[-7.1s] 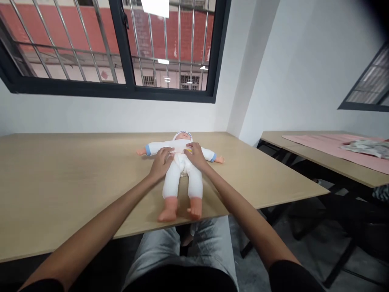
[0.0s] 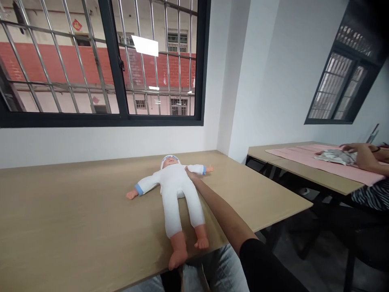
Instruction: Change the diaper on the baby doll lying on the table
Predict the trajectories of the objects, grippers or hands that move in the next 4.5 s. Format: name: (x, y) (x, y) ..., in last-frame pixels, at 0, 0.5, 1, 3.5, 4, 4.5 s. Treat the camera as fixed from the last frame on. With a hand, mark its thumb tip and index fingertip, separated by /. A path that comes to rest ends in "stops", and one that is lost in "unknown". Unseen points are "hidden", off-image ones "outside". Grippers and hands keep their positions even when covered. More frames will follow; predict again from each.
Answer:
white diaper with colorful waistband: hidden hidden outside (209, 247) (208, 246) (208, 244)

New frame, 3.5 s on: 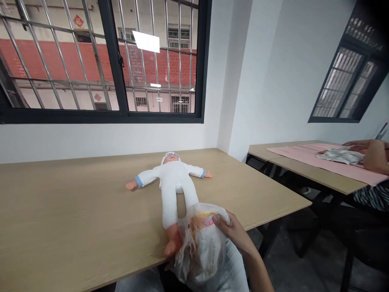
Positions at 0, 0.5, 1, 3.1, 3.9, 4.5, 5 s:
white diaper with colorful waistband: (202, 243) (202, 242) (202, 240) (203, 242) (202, 242) (197, 257) (281, 174)
right hand: (215, 217)/(208, 210) (215, 217)/(207, 213) (215, 217)/(209, 214) (215, 218)/(209, 214) (215, 218)/(211, 216) (207, 238)/(205, 237) (297, 157)/(308, 146)

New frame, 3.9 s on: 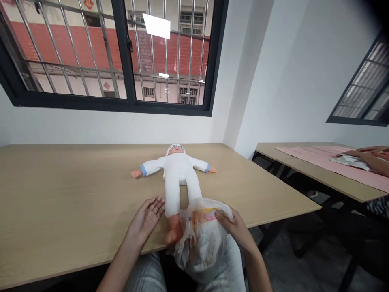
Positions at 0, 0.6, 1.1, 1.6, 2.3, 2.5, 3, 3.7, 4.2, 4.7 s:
baby doll in white outfit: (179, 168) (180, 169) (176, 163) (175, 158) (174, 152) stops
white diaper with colorful waistband: (202, 234) (196, 248) (294, 174) (230, 185) (179, 191) stops
left hand: (156, 201)/(156, 199) (173, 195)/(188, 197) (164, 172)/(182, 170) unknown
right hand: (217, 213)/(212, 210) (208, 231)/(206, 230) (316, 157)/(330, 146) (231, 210)/(216, 194) (193, 214)/(177, 199) (194, 214)/(177, 203) (180, 220)/(179, 198) (181, 216)/(180, 206) (181, 214)/(179, 204) (183, 210)/(186, 190)

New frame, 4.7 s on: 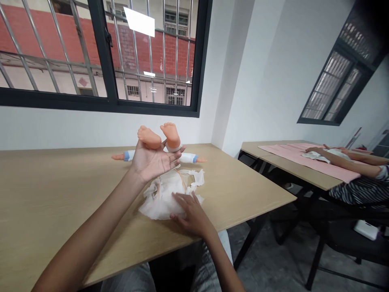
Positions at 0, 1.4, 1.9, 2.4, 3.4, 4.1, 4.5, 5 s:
baby doll in white outfit: (159, 153) (167, 172) stops
white diaper with colorful waistband: (168, 195) (168, 199) (168, 200) (170, 199) (176, 202) (174, 208) (175, 208) (176, 200)
right hand: (173, 215)/(175, 194) (192, 194)/(188, 194) (191, 196)/(188, 195) (188, 194)/(189, 187) (188, 187)/(178, 187) (189, 178)/(179, 180) (191, 189)/(184, 190) (189, 197)/(180, 194)

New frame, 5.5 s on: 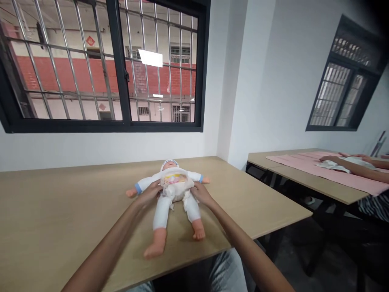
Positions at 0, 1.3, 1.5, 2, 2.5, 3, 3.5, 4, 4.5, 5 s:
white diaper with colorful waistband: (176, 186) (183, 182) (180, 180) (184, 182) (177, 186) (175, 189) stops
right hand: (190, 188)/(185, 188) (191, 177)/(189, 178) (191, 176)/(189, 177) (193, 175)/(189, 178) (192, 179)/(191, 183) (192, 184)/(192, 186) unknown

